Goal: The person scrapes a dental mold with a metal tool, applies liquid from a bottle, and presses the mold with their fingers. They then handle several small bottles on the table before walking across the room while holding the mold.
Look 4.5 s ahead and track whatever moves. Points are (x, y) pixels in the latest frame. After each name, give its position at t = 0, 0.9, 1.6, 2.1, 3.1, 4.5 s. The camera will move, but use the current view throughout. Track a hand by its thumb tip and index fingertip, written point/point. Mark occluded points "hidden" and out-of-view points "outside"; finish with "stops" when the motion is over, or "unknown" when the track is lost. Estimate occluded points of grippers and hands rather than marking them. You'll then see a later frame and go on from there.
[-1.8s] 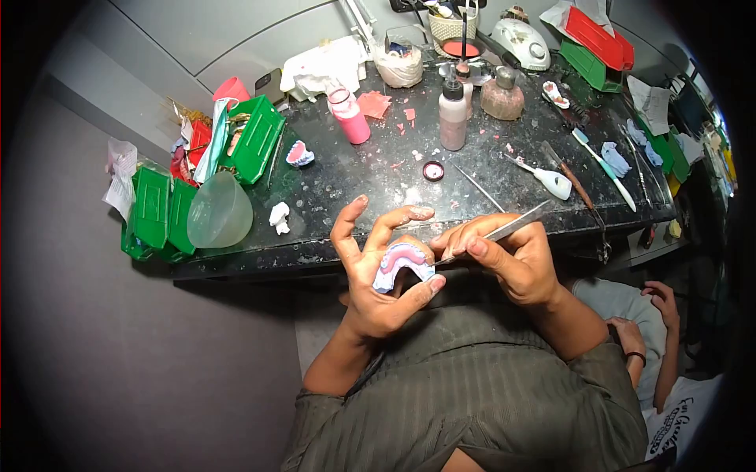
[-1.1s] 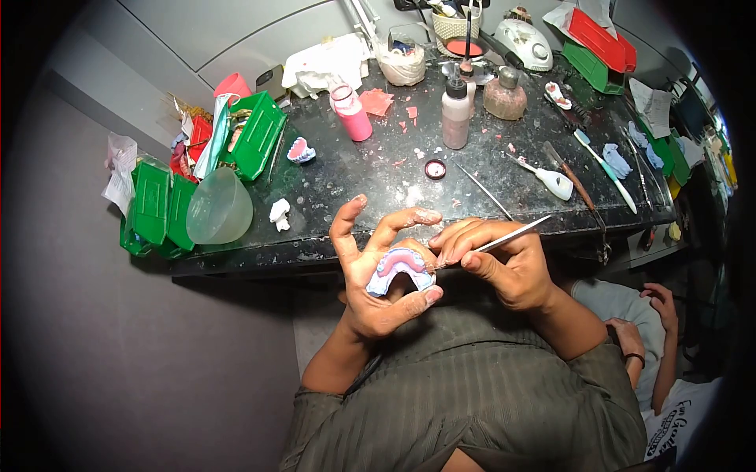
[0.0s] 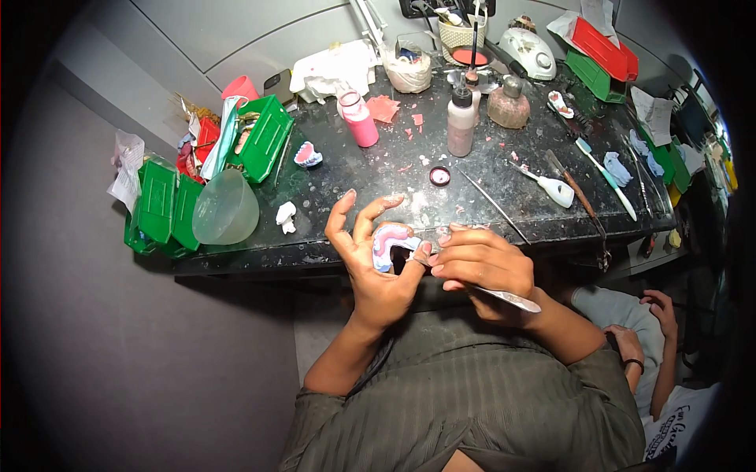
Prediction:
blue dental mold with pink horseshoe ridge: (391, 244) (398, 258) (396, 256) (396, 257) (403, 263) (417, 282)
flat metal scraping tool: (482, 288) (476, 283) (480, 263) (483, 247) (488, 253) (490, 264)
left hand: (430, 247)/(361, 192) (431, 246)/(366, 237) (422, 245)/(363, 236) (426, 246)/(361, 234) (440, 260)/(361, 225) (431, 319)/(420, 201)
right hand: (445, 283)/(442, 269) (435, 266)/(433, 259) (441, 255)/(439, 250) (447, 251)/(440, 250) (442, 261)/(442, 256) (439, 290)/(440, 274)

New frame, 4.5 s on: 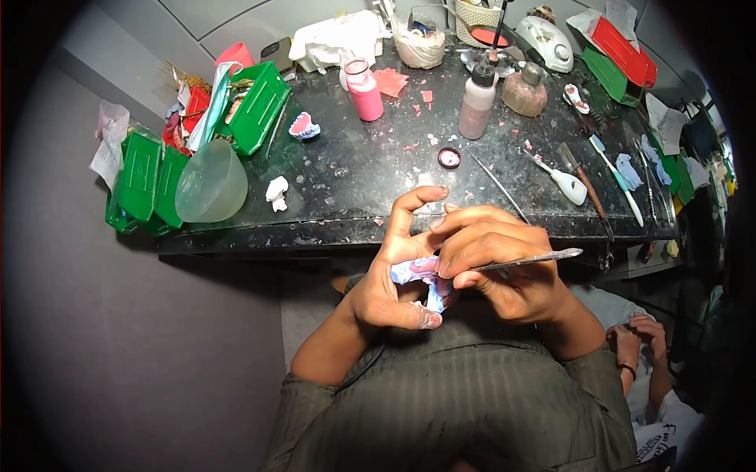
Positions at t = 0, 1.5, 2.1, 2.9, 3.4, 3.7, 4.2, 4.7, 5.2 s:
blue dental mold with pink horseshoe ridge: (424, 275) (422, 260) (425, 257) (422, 255) (420, 250) (408, 235) (394, 226) (402, 244) (401, 245)
flat metal scraping tool: (509, 263) (502, 257) (508, 231) (505, 242) (512, 225) (525, 264) (514, 297) (493, 273) (490, 261)
left hand: (438, 317)/(431, 185) (448, 289)/(409, 179) (449, 284)/(408, 181) (452, 276)/(403, 179) (451, 272)/(401, 180) (444, 247)/(385, 172) (433, 231)/(363, 171) (448, 250)/(367, 210) (453, 258)/(361, 208)
right hand: (451, 287)/(453, 269) (452, 260)/(458, 256) (462, 244)/(460, 243) (455, 249)/(455, 244) (471, 238)/(467, 240) (468, 270)/(467, 257) (463, 283)/(466, 268) (443, 261)/(441, 248) (440, 260)/(437, 253)

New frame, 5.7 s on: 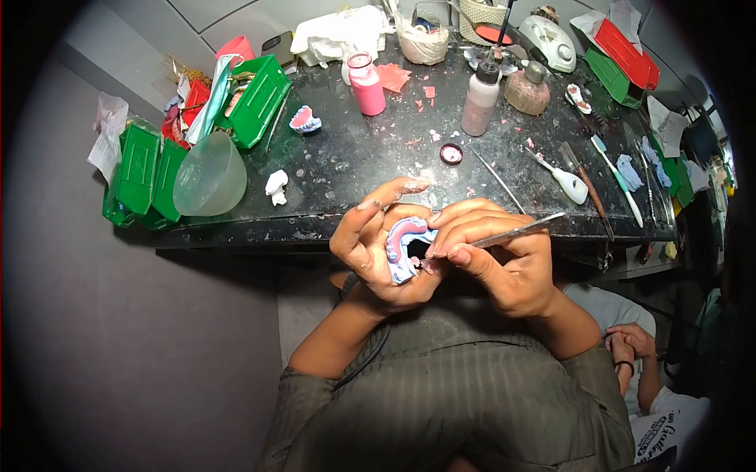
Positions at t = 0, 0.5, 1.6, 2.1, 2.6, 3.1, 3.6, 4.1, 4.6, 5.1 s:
blue dental mold with pink horseshoe ridge: (404, 241) (390, 223) (425, 226) (429, 241) (430, 242) (428, 243) (427, 243) (428, 241) (410, 207) (420, 226)
flat metal scraping tool: (491, 240) (496, 309) (560, 248) (519, 307) (509, 313) (513, 314) (508, 314) (512, 312) (566, 166) (547, 175)
left hand: (457, 260)/(364, 197) (439, 230)/(348, 166) (469, 251)/(415, 146) (473, 253)/(408, 189) (485, 277)/(416, 200) (481, 263)/(411, 195) (489, 279)/(401, 189) (469, 254)/(413, 181) (452, 213)/(395, 153) (463, 249)/(413, 157)
right hand: (447, 258)/(442, 252) (443, 280)/(445, 260) (497, 241)/(499, 226) (457, 272)/(466, 245) (455, 274)/(460, 248) (454, 272)/(463, 252) (450, 277)/(463, 248) (458, 265)/(467, 242) (523, 169)/(530, 174) (575, 173)/(581, 164)

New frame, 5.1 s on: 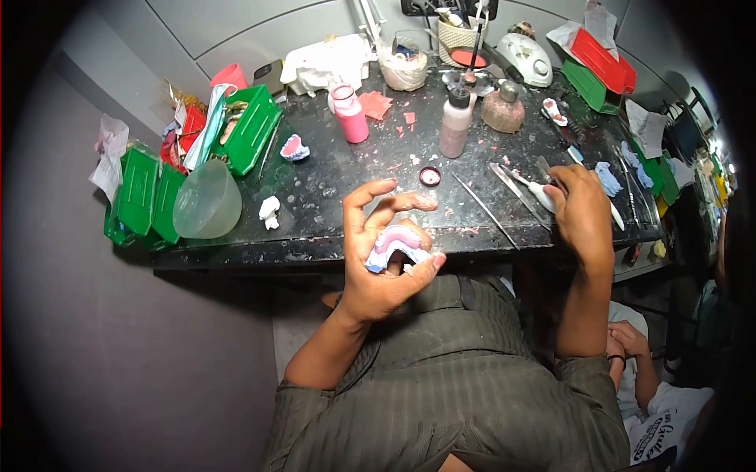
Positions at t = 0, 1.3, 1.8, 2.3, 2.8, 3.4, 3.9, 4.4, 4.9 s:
blue dental mold with pink horseshoe ridge: (398, 244) (404, 261) (406, 258) (411, 263) (412, 276) (413, 277) (415, 252) (409, 246) (410, 246)
small white squeeze bottle with long nozzle: (543, 195) (501, 229) (520, 189) (529, 182) (529, 182) (529, 182) (533, 187) (543, 204) (549, 194)
left hand: (439, 263)/(390, 182) (442, 292)/(399, 183) (442, 290)/(398, 180) (440, 299)/(409, 185) (427, 320)/(433, 200) (412, 325)/(442, 204) (439, 289)/(426, 222) (410, 294)/(426, 212) (435, 288)/(419, 218)
right hand: (550, 185)/(555, 175) (522, 230)/(508, 213) (511, 210)/(513, 184) (462, 339)/(440, 273) (473, 360)/(439, 280) (472, 357)/(444, 272) (531, 197)/(533, 175) (542, 177)/(540, 172) (541, 205)/(541, 183)

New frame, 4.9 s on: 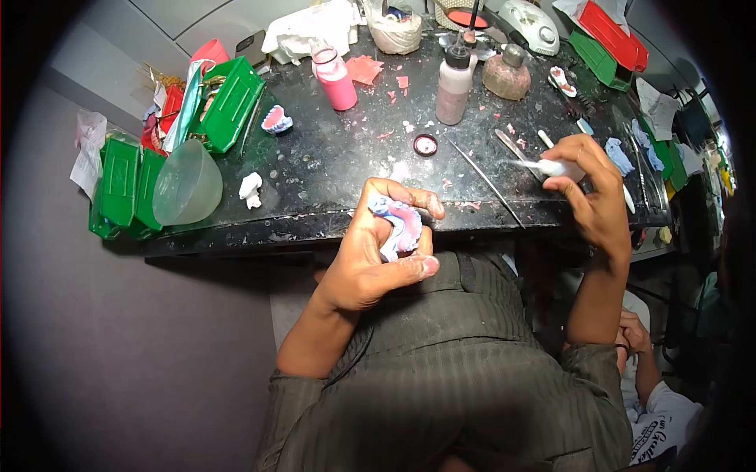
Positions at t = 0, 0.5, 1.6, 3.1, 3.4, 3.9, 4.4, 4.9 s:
small white squeeze bottle with long nozzle: (560, 169) (496, 211) (540, 153) hidden (536, 152) (538, 152) (487, 204) (528, 154)
left hand: (430, 273)/(411, 194) (435, 266)/(408, 199) (429, 269)/(414, 201) (430, 264)/(419, 192) (417, 270)/(415, 166) (430, 252)/(409, 175) (434, 257)/(414, 183) (426, 268)/(431, 189)
right hand: (551, 180)/(551, 156) (495, 223)/(489, 196) (453, 318)/(433, 229) (488, 232)/(484, 181) (538, 164)/(537, 140) (553, 151)/(542, 138) (509, 208)/(492, 185) (534, 154)/(528, 138)

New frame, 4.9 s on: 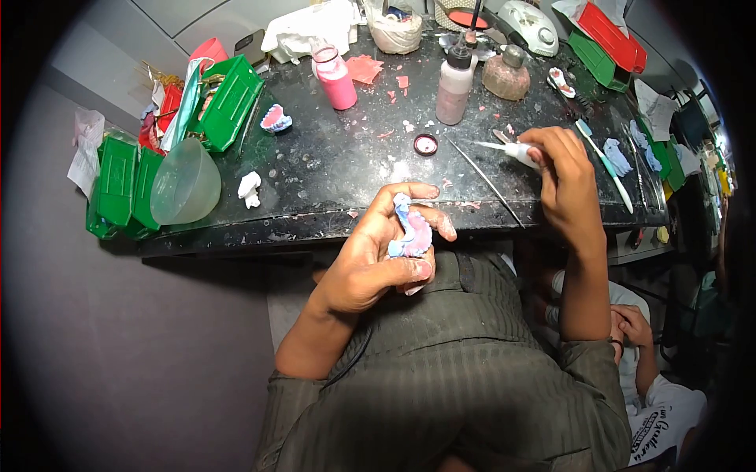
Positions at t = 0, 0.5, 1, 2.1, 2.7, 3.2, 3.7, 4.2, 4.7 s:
blue dental mold with pink horseshoe ridge: (412, 230) (420, 243) (414, 229) (401, 212) (393, 212) (393, 212) (389, 209) (407, 206) (417, 205)
small white squeeze bottle with long nozzle: (528, 155) (533, 168) (533, 168) (529, 166) (547, 161) (500, 213) (502, 215) (546, 160) (511, 199)
left hand: (428, 268)/(432, 189) (423, 278)/(451, 209) (396, 225)/(435, 185) (409, 244)/(403, 177) (443, 238)/(381, 193) (447, 237)/(380, 198) (444, 239)/(375, 188) (437, 258)/(394, 169) (439, 242)/(402, 159)
right hand: (534, 154)/(528, 138) (465, 319)/(449, 236) (452, 319)/(443, 229) (533, 174)/(524, 152) (540, 171)/(543, 147) (513, 223)/(504, 193) (519, 223)/(507, 195) (541, 168)/(543, 148) (514, 213)/(513, 183)

